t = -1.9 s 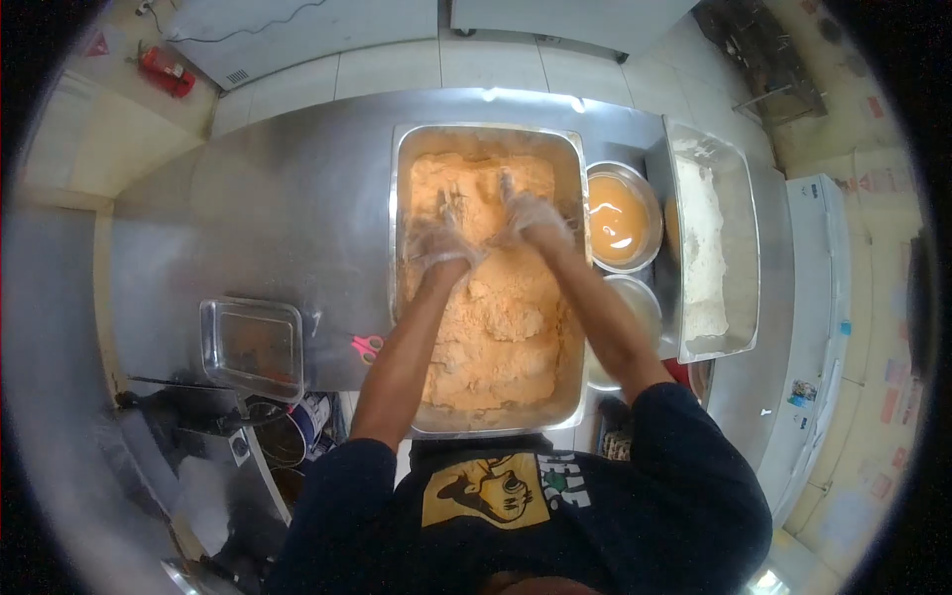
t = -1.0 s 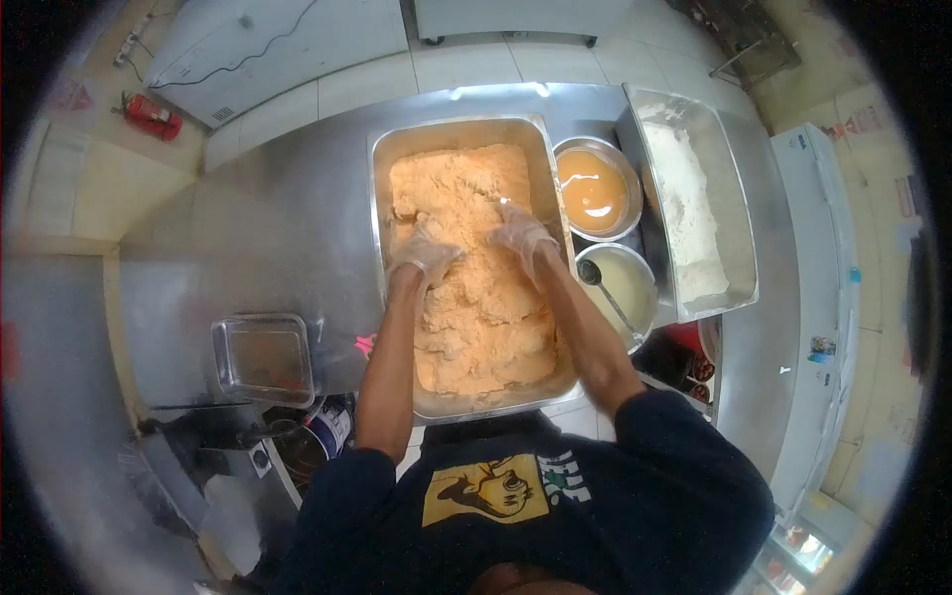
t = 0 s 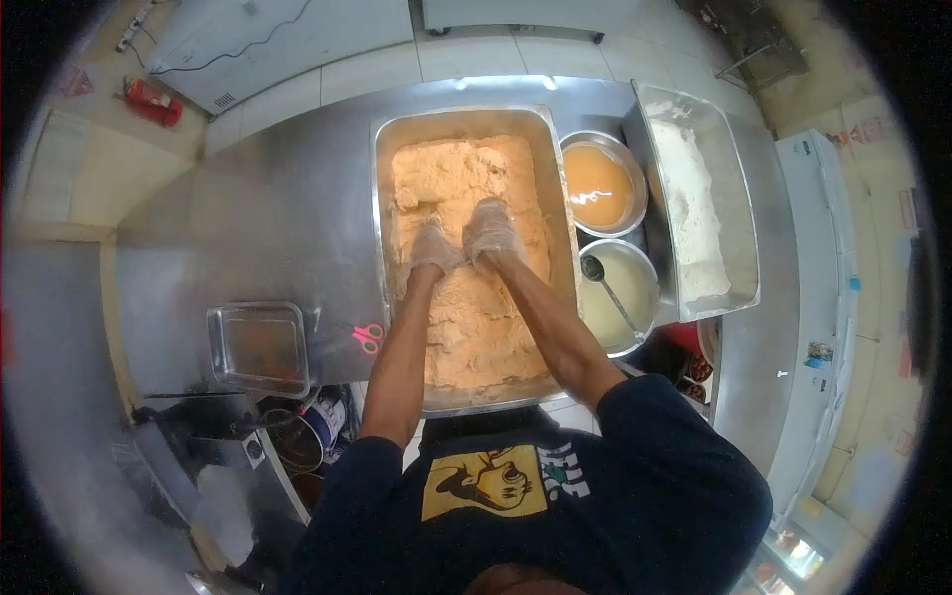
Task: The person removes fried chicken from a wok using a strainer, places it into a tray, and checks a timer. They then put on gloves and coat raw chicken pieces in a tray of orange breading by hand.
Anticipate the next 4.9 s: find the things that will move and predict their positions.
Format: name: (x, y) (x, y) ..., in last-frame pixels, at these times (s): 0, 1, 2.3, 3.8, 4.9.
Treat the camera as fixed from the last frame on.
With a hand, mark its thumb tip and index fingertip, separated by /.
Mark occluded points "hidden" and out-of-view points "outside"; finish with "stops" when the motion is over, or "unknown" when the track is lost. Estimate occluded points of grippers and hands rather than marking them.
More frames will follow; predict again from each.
left hand: (463, 237)/(434, 215) (476, 285)/(445, 249) (473, 279)/(450, 268) (479, 299)/(455, 284) (487, 337)/(448, 301)
right hand: (465, 225)/(482, 210) (469, 263)/(504, 245) (498, 271)/(499, 235) (480, 276)/(502, 270) (489, 314)/(510, 290)

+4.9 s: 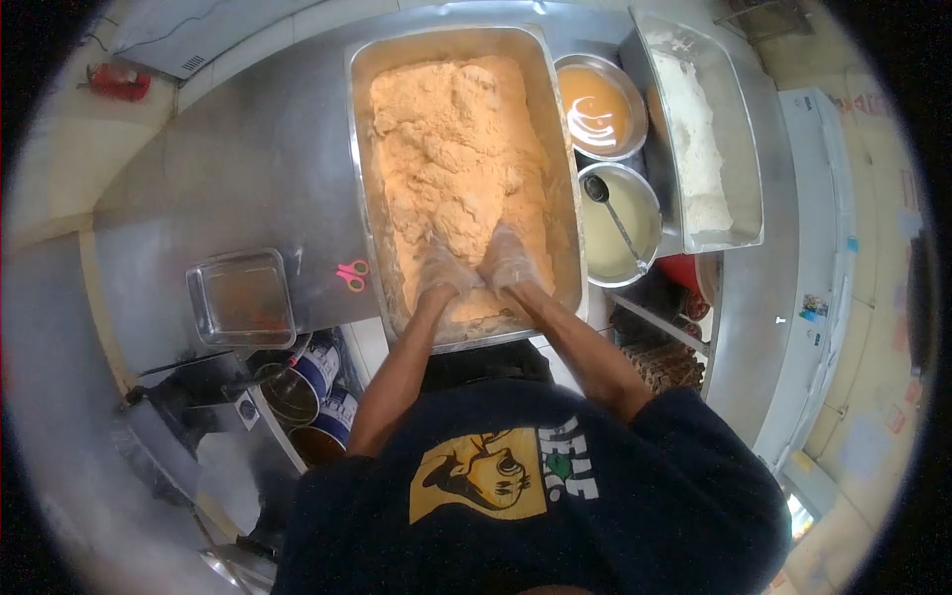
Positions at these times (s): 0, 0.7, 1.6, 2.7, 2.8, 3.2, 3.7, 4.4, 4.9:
left hand: (480, 266)/(436, 230) (477, 269)/(474, 263) (448, 103)/(431, 97) (444, 92)/(426, 86) (438, 83)/(420, 84) (441, 92)/(430, 55) (435, 117)/(399, 86) (444, 121)/(430, 135) (438, 143)/(398, 119)
right hand: (482, 241)/(503, 215) (460, 246)/(476, 244) (475, 93)/(470, 78) (472, 105)/(466, 85) (479, 103)/(467, 86) (471, 84)/(476, 80) (467, 89)/(478, 82) (467, 115)/(487, 114) (456, 131)/(472, 122)

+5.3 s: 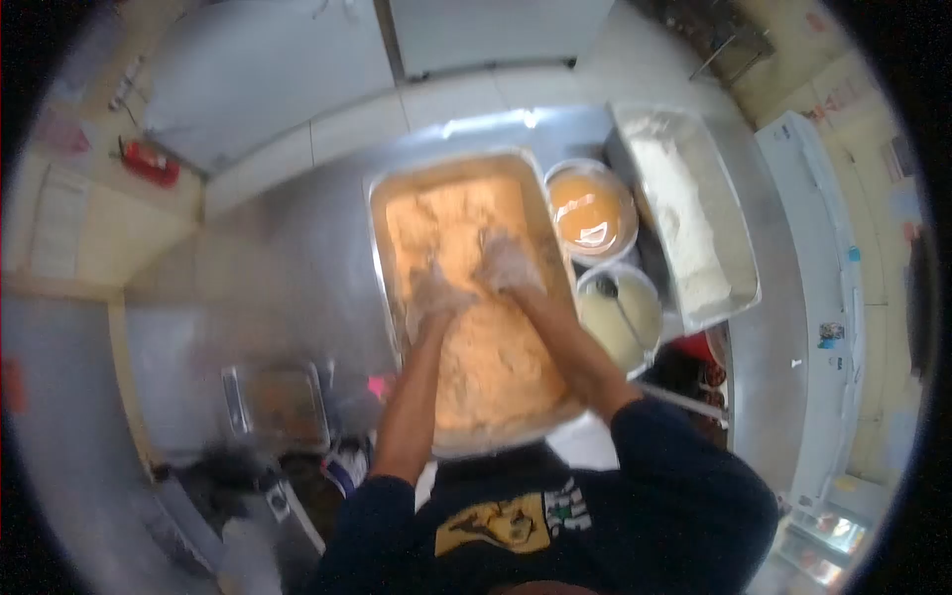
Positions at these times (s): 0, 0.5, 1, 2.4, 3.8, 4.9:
orange breading mix with chicken pieces: (472, 297) (471, 290) (474, 303) (472, 296) (466, 284) (463, 277)
left hand: (469, 293)/(430, 250) (480, 321)/(432, 289) (470, 323)/(422, 287) (486, 343)/(437, 321) (448, 243)/(437, 229) (446, 206)/(434, 198)
right hand: (477, 266)/(484, 237) (493, 281)/(514, 260) (487, 311)/(504, 297) (460, 311)/(490, 285) (477, 239)/(479, 226) (459, 209)/(464, 200)

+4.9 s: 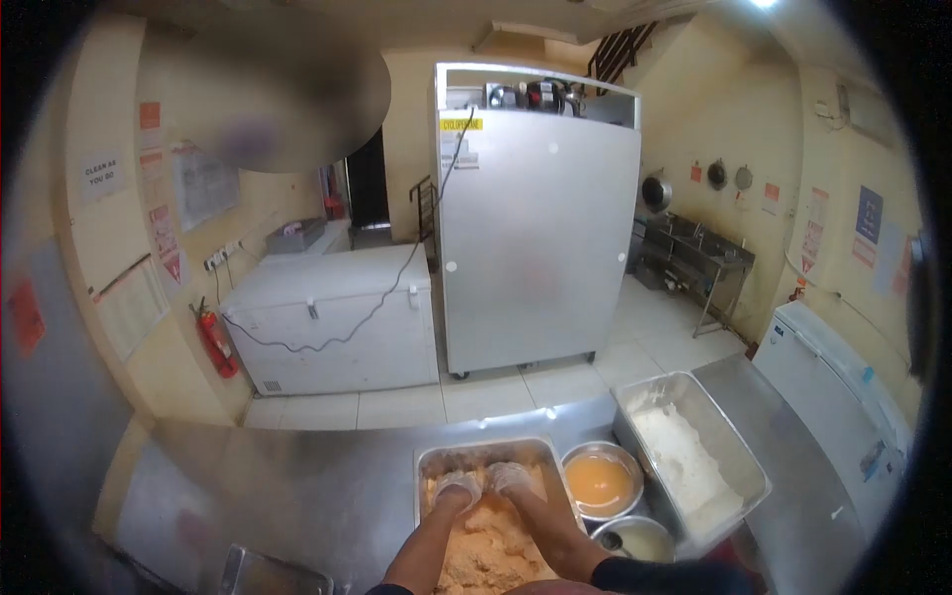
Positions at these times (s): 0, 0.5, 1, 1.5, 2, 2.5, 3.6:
orange breading mix with chicken pieces: (488, 538) (489, 543) (493, 565) (498, 567) (502, 576) (503, 582) (498, 588)
left hand: (479, 481)/(468, 475) (462, 480)/(457, 472) (462, 482)/(459, 482) (479, 514)/(471, 514) (495, 520)/(487, 522) (479, 520)/(476, 518) (473, 562)/(472, 555)
right hand: (489, 483)/(494, 477) (489, 473)/(493, 469) (496, 478)/(502, 475) (525, 507)/(529, 502) (515, 508)/(520, 502) (528, 523)/(528, 519) (514, 582)/(517, 568)

